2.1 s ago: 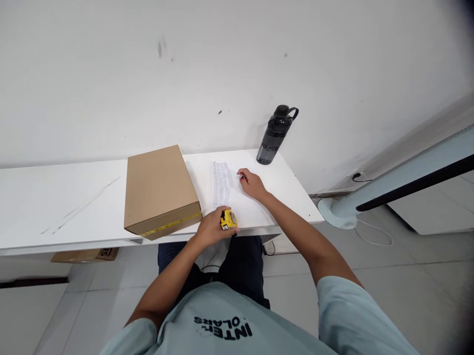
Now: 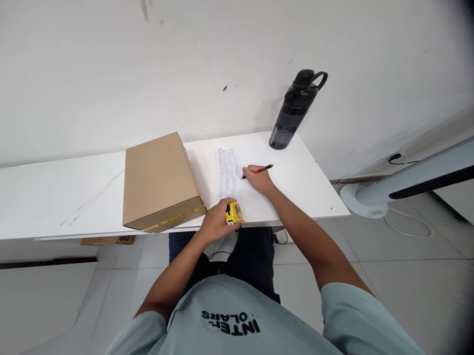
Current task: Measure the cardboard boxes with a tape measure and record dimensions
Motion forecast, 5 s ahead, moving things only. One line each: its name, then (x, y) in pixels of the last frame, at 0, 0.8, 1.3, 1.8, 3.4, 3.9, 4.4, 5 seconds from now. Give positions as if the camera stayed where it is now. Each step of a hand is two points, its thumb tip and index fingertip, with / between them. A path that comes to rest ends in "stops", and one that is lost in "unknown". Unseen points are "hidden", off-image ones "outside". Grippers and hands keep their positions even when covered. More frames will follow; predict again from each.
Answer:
yellow tape measure: (233, 212) (234, 212) (234, 213) (233, 222) (218, 178) (209, 181) (210, 182) (219, 216)
red and black pen: (258, 171) (259, 171) (259, 171) (245, 182) hidden hidden hidden (228, 177)
left hand: (243, 222)/(235, 201) (243, 222)/(236, 201) (243, 224)/(236, 202) (245, 233)/(237, 207) unknown
right hand: (242, 168)/(249, 177) (244, 168)/(250, 177) (245, 168)/(249, 177) (245, 176)/(238, 170) (211, 188)/(222, 164) (201, 191)/(210, 165) (203, 191)/(212, 165) (209, 227)/(223, 202)

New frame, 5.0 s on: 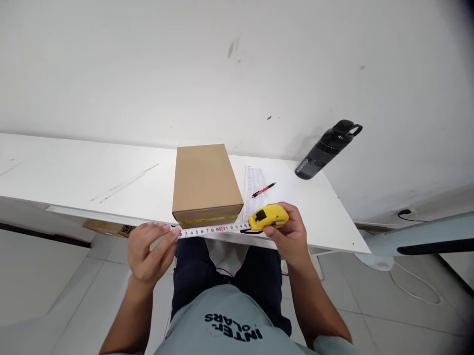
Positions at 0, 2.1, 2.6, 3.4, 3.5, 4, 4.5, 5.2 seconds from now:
brown cardboard box with yellow tape: (207, 184) (206, 168) (180, 187) (212, 186) stops
yellow tape measure: (268, 217) (284, 237) (280, 247) (270, 240) (265, 240) (244, 245) (277, 201) (270, 203)
left hand: (174, 233)/(179, 232) (248, 201)/(250, 189) (148, 216)/(141, 200) (175, 201)/(171, 188) (206, 233)/(203, 213) (186, 225)/(195, 218) (144, 198)/(149, 191) (150, 180)/(153, 174)
right hand: (260, 224)/(271, 206) (284, 242)/(290, 246) (270, 245)/(279, 242) (269, 244)/(272, 234) (263, 247)/(269, 233) (236, 256)/(248, 238) (274, 209)/(286, 191) (265, 211)/(279, 192)

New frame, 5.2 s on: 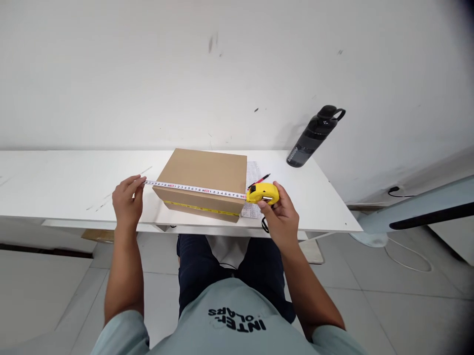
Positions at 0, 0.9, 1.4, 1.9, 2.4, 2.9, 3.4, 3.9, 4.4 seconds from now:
brown cardboard box with yellow tape: (204, 182) (204, 182) (204, 182) (204, 182) (204, 182) (204, 182) (205, 175) (194, 173) (186, 173)
yellow tape measure: (263, 194) (262, 194) (265, 196) (265, 196) (256, 221) (280, 235) (275, 238) (270, 238) (235, 228)
left hand: (143, 184)/(146, 178) (161, 191)/(159, 178) (160, 192)/(159, 180) (161, 191)/(161, 181) (205, 235)/(214, 240) (258, 223)/(261, 204) (243, 199)/(244, 185) (222, 197)/(222, 185) (225, 247)/(232, 234)
right hand: (258, 202)/(271, 182) (257, 203)/(268, 184) (260, 205)/(272, 186) (260, 205)/(273, 185) (258, 224)/(259, 204) (287, 238)/(280, 226) (280, 240)/(275, 231) (276, 239)/(271, 232) (239, 233)/(234, 220)

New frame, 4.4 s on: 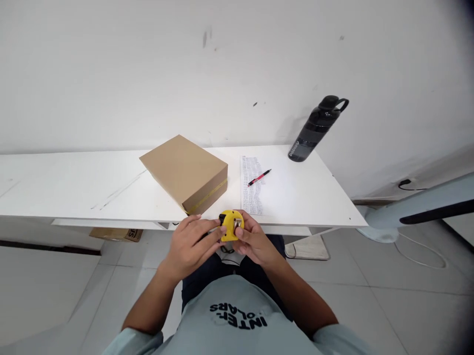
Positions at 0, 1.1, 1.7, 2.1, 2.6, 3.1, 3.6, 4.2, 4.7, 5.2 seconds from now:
yellow tape measure: (231, 225) (231, 155) (237, 186) (244, 231) (233, 230) (243, 208) (250, 213) stops
red and black pen: (259, 177) (259, 177) (259, 177) (259, 177) (259, 177) (255, 170) (290, 181) stops
left hand: (222, 243)/(228, 230) (182, 208)/(182, 199) (189, 218)/(192, 216) (232, 242)/(232, 235) (239, 240)/(233, 216) (249, 202)/(251, 201) (256, 212)/(255, 206) stops
right hand: (235, 229)/(231, 216) (233, 156)/(232, 142) (239, 189)/(238, 166) (249, 231)/(247, 225) (247, 239)/(240, 230) (263, 172)/(261, 171) (275, 173)/(274, 187) (274, 178)/(278, 187) stops

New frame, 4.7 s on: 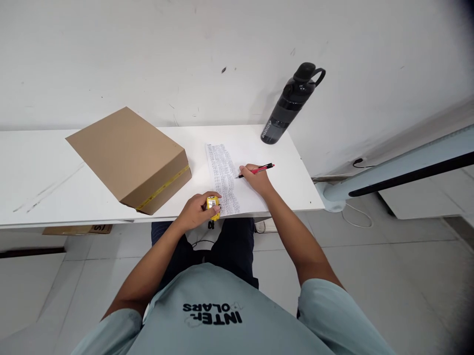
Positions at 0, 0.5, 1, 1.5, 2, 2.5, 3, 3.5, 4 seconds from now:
yellow tape measure: (213, 206) (213, 207) (213, 207) (213, 207) (213, 208) (212, 207) (203, 222) (191, 242) (191, 126)
red and black pen: (256, 171) (255, 171) (255, 171) (254, 170) (254, 171) (251, 177) (212, 174) stops
left hand: (219, 207)/(219, 199) (218, 206)/(219, 199) (219, 206)/(219, 199) (218, 206)/(219, 199) (219, 207)/(221, 200) (217, 206)/(219, 196) (205, 232)/(202, 225) (174, 260)/(181, 251) (97, 219)/(89, 212)
right hand: (240, 166)/(244, 177) (242, 167)/(246, 177) (242, 166)/(244, 177) (243, 167)/(248, 177) (245, 167)/(248, 177) (244, 164)/(241, 171) (226, 182)/(229, 165) (182, 259)/(188, 237) (187, 125)/(193, 112)

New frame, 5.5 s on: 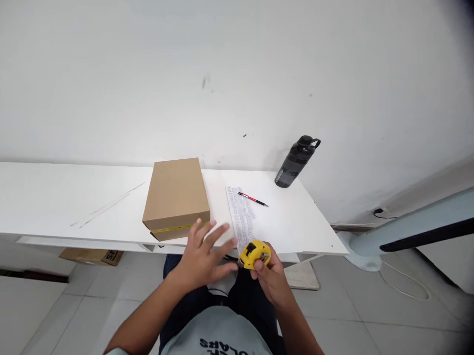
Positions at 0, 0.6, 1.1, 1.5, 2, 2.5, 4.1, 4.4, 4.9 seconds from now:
brown cardboard box with yellow tape: (176, 196) (189, 207) (189, 208) (189, 208) (189, 208) (189, 208) (192, 209) (194, 212) (194, 212)
yellow tape measure: (256, 255) (257, 260) (223, 270) (252, 178) (243, 181) (251, 239) (218, 263) (250, 254) (233, 267)
left hand: (234, 264)/(236, 238) (184, 235)/(190, 219) (201, 283)/(210, 279) (141, 247)/(140, 242) (162, 249)/(160, 233) (186, 267)/(190, 264) (174, 218)/(173, 212) (155, 229)/(158, 226) (205, 296)/(210, 284)
right hand: (254, 258)/(253, 246) (257, 260)/(255, 254) (221, 289)/(219, 261) (251, 182)/(256, 170) (242, 183)/(245, 171) (254, 240)/(249, 216) (217, 263)/(216, 227) (254, 251)/(248, 227) (232, 287)/(237, 245)

